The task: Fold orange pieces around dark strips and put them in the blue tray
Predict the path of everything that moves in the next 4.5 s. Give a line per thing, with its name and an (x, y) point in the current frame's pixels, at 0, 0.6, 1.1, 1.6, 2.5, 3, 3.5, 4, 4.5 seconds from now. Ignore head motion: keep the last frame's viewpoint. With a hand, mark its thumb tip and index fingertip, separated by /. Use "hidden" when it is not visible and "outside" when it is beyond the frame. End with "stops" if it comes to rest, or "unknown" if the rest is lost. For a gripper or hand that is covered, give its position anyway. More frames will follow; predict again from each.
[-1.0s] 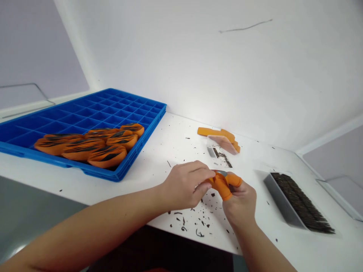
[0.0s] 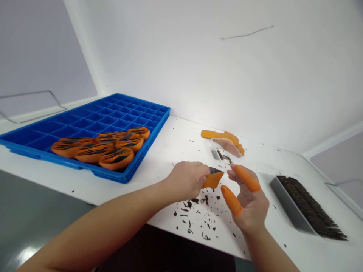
folded orange piece with dark strips: (210, 178) (204, 172) (208, 176) (208, 176) (208, 177) (208, 176) (207, 177) (207, 174) (205, 172)
small dark strip: (220, 155) (220, 155) hidden hidden (218, 169) (219, 172) (215, 174) (213, 169) (211, 165)
left hand: (203, 177)/(203, 180) (194, 175)/(198, 173) (191, 182)/(200, 177) (192, 182)/(200, 177) (195, 180)/(202, 176) (197, 175)/(207, 171) (200, 174)/(212, 160) (199, 170)/(207, 157) (198, 163)/(204, 156)
right hand: (224, 187)/(237, 168) (226, 153)/(222, 148) unknown

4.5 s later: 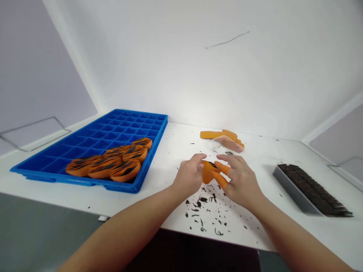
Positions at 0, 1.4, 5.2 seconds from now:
folded orange piece with dark strips: (209, 172) (218, 179) (103, 149)
left hand: (201, 164)/(206, 156) (212, 175)/(216, 168) (104, 152)/(102, 152)
right hand: (217, 171)/(214, 165) (225, 173)/(224, 179) (225, 171)/(224, 168)

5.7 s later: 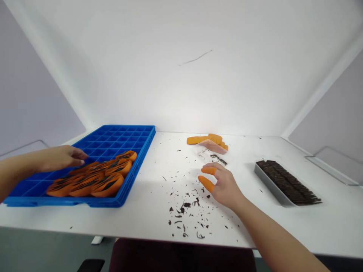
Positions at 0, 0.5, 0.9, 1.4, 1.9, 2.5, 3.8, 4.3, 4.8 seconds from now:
clear plastic container: (212, 153) (214, 155) (226, 147) (222, 186) outside outside outside (160, 253) (174, 268)
left hand: (89, 147)/(86, 157) (165, 195)/(163, 188) (183, 187)/(181, 185) (174, 185)/(172, 184) outside/(166, 230) outside/(156, 263) outside/(159, 243) (151, 269)/(156, 243) outside/(160, 247)
right hand: (202, 176)/(202, 172) (216, 167)/(221, 158) (231, 163)/(231, 164) unknown

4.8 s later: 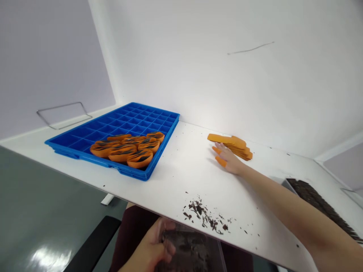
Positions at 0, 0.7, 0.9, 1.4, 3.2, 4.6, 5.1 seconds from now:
clear plastic container: (191, 249) (202, 266) (201, 266) (197, 263) (198, 263) (186, 260) (177, 242)
left hand: (165, 257)/(175, 226) (184, 254)/(187, 228) (185, 253)/(188, 226) (184, 254)/(188, 225) (175, 253)/(180, 226) (173, 251)/(180, 224) unknown
right hand: (216, 157)/(212, 148) (234, 223)/(224, 191) (272, 215)/(267, 196) (206, 236)/(217, 206) (244, 196)/(243, 181) (191, 254)/(179, 222) (182, 137)/(185, 131)

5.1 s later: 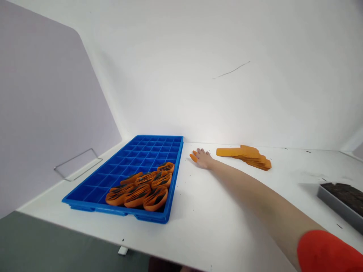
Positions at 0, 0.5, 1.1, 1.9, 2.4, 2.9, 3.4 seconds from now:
right hand: (193, 160)/(194, 153) (196, 236)/(180, 202) (196, 187)/(195, 172) (179, 195)/(179, 177) outside outside/(199, 257) outside

